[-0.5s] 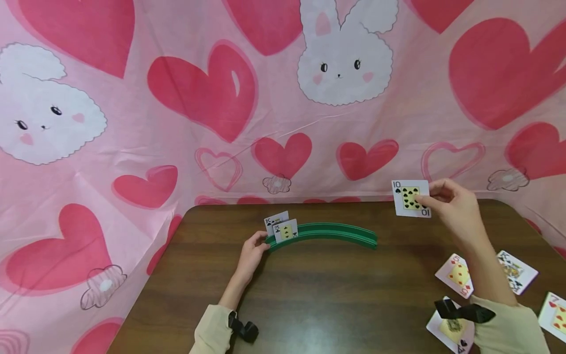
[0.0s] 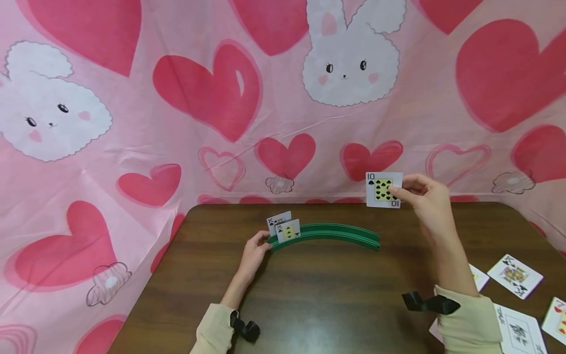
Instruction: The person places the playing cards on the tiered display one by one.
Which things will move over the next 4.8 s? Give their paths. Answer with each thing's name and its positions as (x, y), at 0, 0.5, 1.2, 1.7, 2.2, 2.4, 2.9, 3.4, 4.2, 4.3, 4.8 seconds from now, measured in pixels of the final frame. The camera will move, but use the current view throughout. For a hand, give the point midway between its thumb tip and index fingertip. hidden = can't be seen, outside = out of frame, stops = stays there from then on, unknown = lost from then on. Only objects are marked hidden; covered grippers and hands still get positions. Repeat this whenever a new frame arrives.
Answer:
ten of spades card: (384, 190) (354, 189) (329, 193) (320, 200) (313, 206) (311, 207) (309, 210) (307, 213) stops
right hand: (394, 184) (366, 182) (343, 187) (332, 193) (324, 201) (323, 202) (320, 206) (318, 209) stops

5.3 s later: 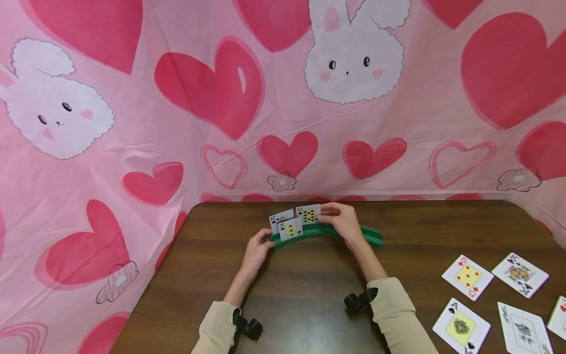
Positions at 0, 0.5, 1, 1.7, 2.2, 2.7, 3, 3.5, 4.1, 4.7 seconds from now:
right hand: (319, 212) (350, 208) (385, 214) (397, 216) (399, 217) (398, 219) (400, 219) (405, 220) (424, 223) (445, 227)

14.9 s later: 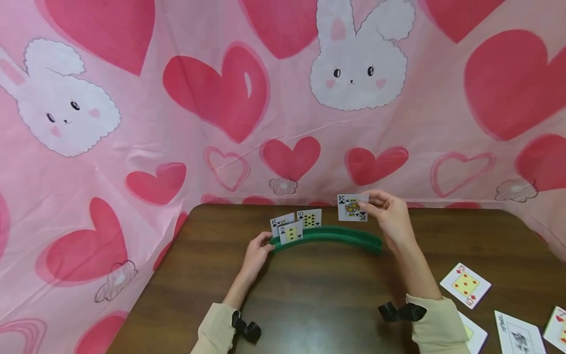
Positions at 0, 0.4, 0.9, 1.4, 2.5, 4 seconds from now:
king of clubs card: (353, 207) (338, 213) (327, 218) (321, 222) (318, 226) (318, 227)
right hand: (361, 198) (347, 205) (336, 212) (329, 215) (326, 220) (346, 228)

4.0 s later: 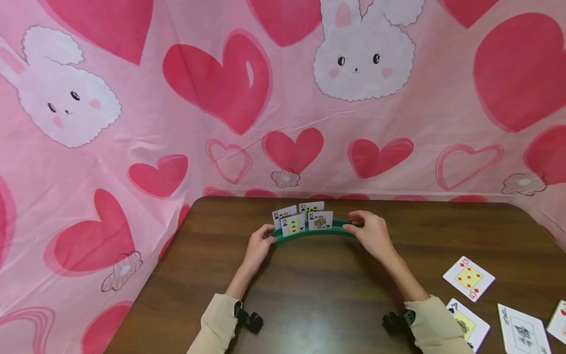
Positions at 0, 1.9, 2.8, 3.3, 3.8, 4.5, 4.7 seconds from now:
five of diamonds card: (469, 278) hidden (465, 231) (449, 214) (431, 196) (420, 181) (410, 180)

